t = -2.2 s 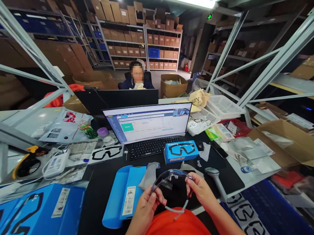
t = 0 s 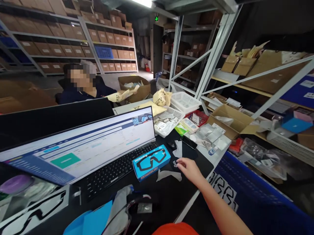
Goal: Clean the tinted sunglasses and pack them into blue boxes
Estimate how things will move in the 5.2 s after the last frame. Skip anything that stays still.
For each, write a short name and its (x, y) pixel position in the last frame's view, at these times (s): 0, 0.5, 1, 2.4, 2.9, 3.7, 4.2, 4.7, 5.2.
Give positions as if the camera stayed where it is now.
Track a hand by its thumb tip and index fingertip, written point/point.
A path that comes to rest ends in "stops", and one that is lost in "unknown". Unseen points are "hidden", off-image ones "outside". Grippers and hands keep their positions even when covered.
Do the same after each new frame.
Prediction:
tinted sunglasses: hidden hidden (120, 234) outside outside outside outside outside outside
light grey cleaning cloth: (178, 149) (177, 148) hidden outside outside outside outside outside (131, 232)
right hand: (177, 165)/(174, 163) (175, 152)/(176, 150) unknown

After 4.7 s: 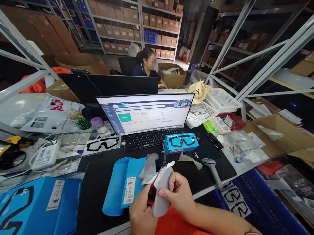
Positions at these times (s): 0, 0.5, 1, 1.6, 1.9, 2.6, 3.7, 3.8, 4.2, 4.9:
tinted sunglasses: (159, 180) (163, 184) (163, 188) (163, 195) (155, 194) (157, 190) (159, 190) (158, 189) (160, 189) (160, 193)
light grey cleaning cloth: (162, 186) (173, 176) (209, 165) (180, 177) (173, 192) (171, 186) (177, 174) (172, 178) (171, 176) (167, 179)
left hand: (158, 193)/(154, 184) (155, 191)/(160, 181) (146, 198)/(154, 183) (152, 200)/(162, 189) (150, 196)/(158, 183) (146, 193)/(154, 183) (147, 194)/(155, 184) (149, 193)/(156, 183) (157, 188)/(162, 183) (158, 191)/(163, 187)
right hand: (158, 193)/(173, 193) (177, 162)/(184, 168) (213, 167)/(212, 160) (183, 192)/(194, 194) (175, 193)/(188, 184) (177, 196)/(183, 186) (180, 188)/(175, 192) (177, 197)/(165, 196) (175, 192)/(164, 192) (174, 190)/(165, 194)

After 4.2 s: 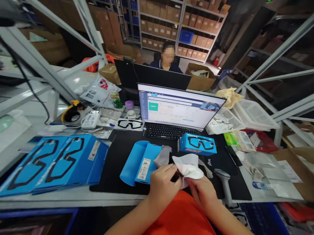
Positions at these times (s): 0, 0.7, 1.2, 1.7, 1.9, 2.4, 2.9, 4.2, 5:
tinted sunglasses: (177, 174) (174, 179) (172, 175) (180, 166) (178, 166) (179, 164) (180, 165) (185, 168) (172, 167)
light grey cleaning cloth: (188, 167) (184, 169) (181, 165) (199, 170) (194, 171) (181, 172) (183, 175) (186, 178) (186, 181)
left hand: (174, 173)/(179, 170) (173, 176)/(178, 175) (175, 168)/(175, 167) (170, 169)/(170, 162) (170, 169)/(171, 162) (173, 173)/(171, 165) (177, 178)/(176, 166) (176, 180)/(180, 166) (172, 173)/(170, 161)
right hand: (189, 183)/(180, 178) (189, 181)/(180, 181) (186, 178)/(177, 176) (210, 168)/(204, 164) (207, 171)/(198, 166) (179, 176)/(194, 179) (181, 178)/(197, 180) (185, 182)/(197, 187) (193, 202)/(195, 195)

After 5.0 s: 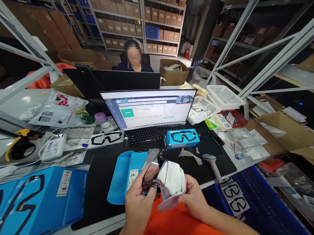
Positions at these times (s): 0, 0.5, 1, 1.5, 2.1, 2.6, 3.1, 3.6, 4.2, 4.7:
tinted sunglasses: (155, 174) (162, 171) (160, 172) (159, 171) (160, 170) (157, 172) (167, 175) (163, 182) (169, 182) (164, 181)
light grey cleaning cloth: (171, 183) (165, 171) (166, 169) (162, 170) (163, 175) (165, 170) (193, 155) (175, 185) (174, 185) (171, 190)
left hand: (155, 180)/(153, 168) (158, 182)/(155, 168) (155, 184)/(158, 168) (154, 186)/(152, 171) (157, 182)/(154, 169) (153, 179)/(155, 164) (153, 182)/(164, 165) (157, 187)/(165, 173) (163, 177)/(169, 171) (159, 179)/(165, 177)
right hand: (178, 203)/(183, 193) (166, 183)/(178, 181) (168, 169)/(170, 167) (164, 170)/(169, 172) (160, 177)/(174, 186) (170, 161)/(169, 165) (193, 174)/(212, 177) (186, 196)/(190, 185) (176, 184)/(182, 185) (164, 182)/(179, 177)

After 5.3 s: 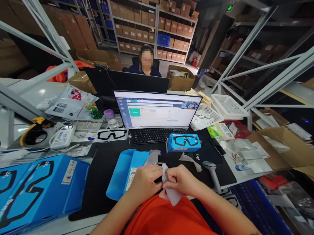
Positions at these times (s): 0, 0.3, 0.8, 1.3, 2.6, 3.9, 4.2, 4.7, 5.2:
tinted sunglasses: (162, 180) (163, 179) (157, 165) (159, 164) (164, 169) (165, 168) (168, 167) (175, 164) (175, 161)
light grey cleaning cloth: (170, 187) (175, 187) (188, 162) (183, 169) (189, 156) (173, 177) (175, 179) (177, 176) (179, 168)
left hand: (162, 178)/(164, 180) (155, 177)/(163, 171) (151, 170)/(149, 165) (152, 169)/(152, 164) (152, 170)/(162, 161) (167, 194)/(168, 174) (171, 187)/(170, 175) (171, 181)/(173, 175) (169, 178)/(172, 171)
right hand: (165, 188)/(178, 182) (180, 192)/(189, 177) (198, 157)/(196, 154) (196, 165)/(191, 156) (195, 166)/(189, 158) (171, 185)/(177, 191) (176, 184)/(179, 192) (177, 186)/(176, 191) (183, 165)/(192, 172)

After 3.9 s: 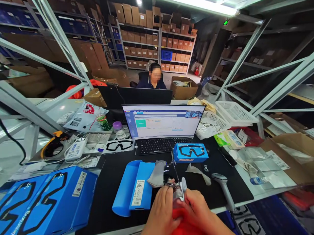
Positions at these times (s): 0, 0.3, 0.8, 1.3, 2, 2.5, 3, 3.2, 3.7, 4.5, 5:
tinted sunglasses: (172, 180) (174, 180) (181, 177) (181, 173) (178, 178) (180, 176) (177, 174) (176, 180) (174, 185) (170, 193) (176, 184)
light grey cleaning cloth: (180, 191) (182, 194) (183, 189) (185, 181) (185, 179) (182, 185) (181, 185) (199, 168) (177, 175) (171, 172) (192, 188)
left hand: (174, 211)/(174, 188) (178, 202)/(177, 188) (178, 195)/(179, 188) (176, 192)/(178, 184) (175, 188)/(175, 184) (173, 189)/(177, 185) (175, 190)/(175, 185) (174, 190)/(175, 185) (173, 196)/(173, 189) (170, 191)/(170, 187) (174, 195)/(172, 191)
right hand: (178, 199)/(185, 208) (183, 199)/(187, 208) (184, 201)/(184, 206) (189, 178)/(199, 186) (192, 167)/(194, 174) (182, 185)/(195, 187) (188, 168)/(193, 169) (204, 167)/(211, 163) (183, 205)/(177, 188) (179, 195)/(168, 186) (197, 176)/(195, 174)

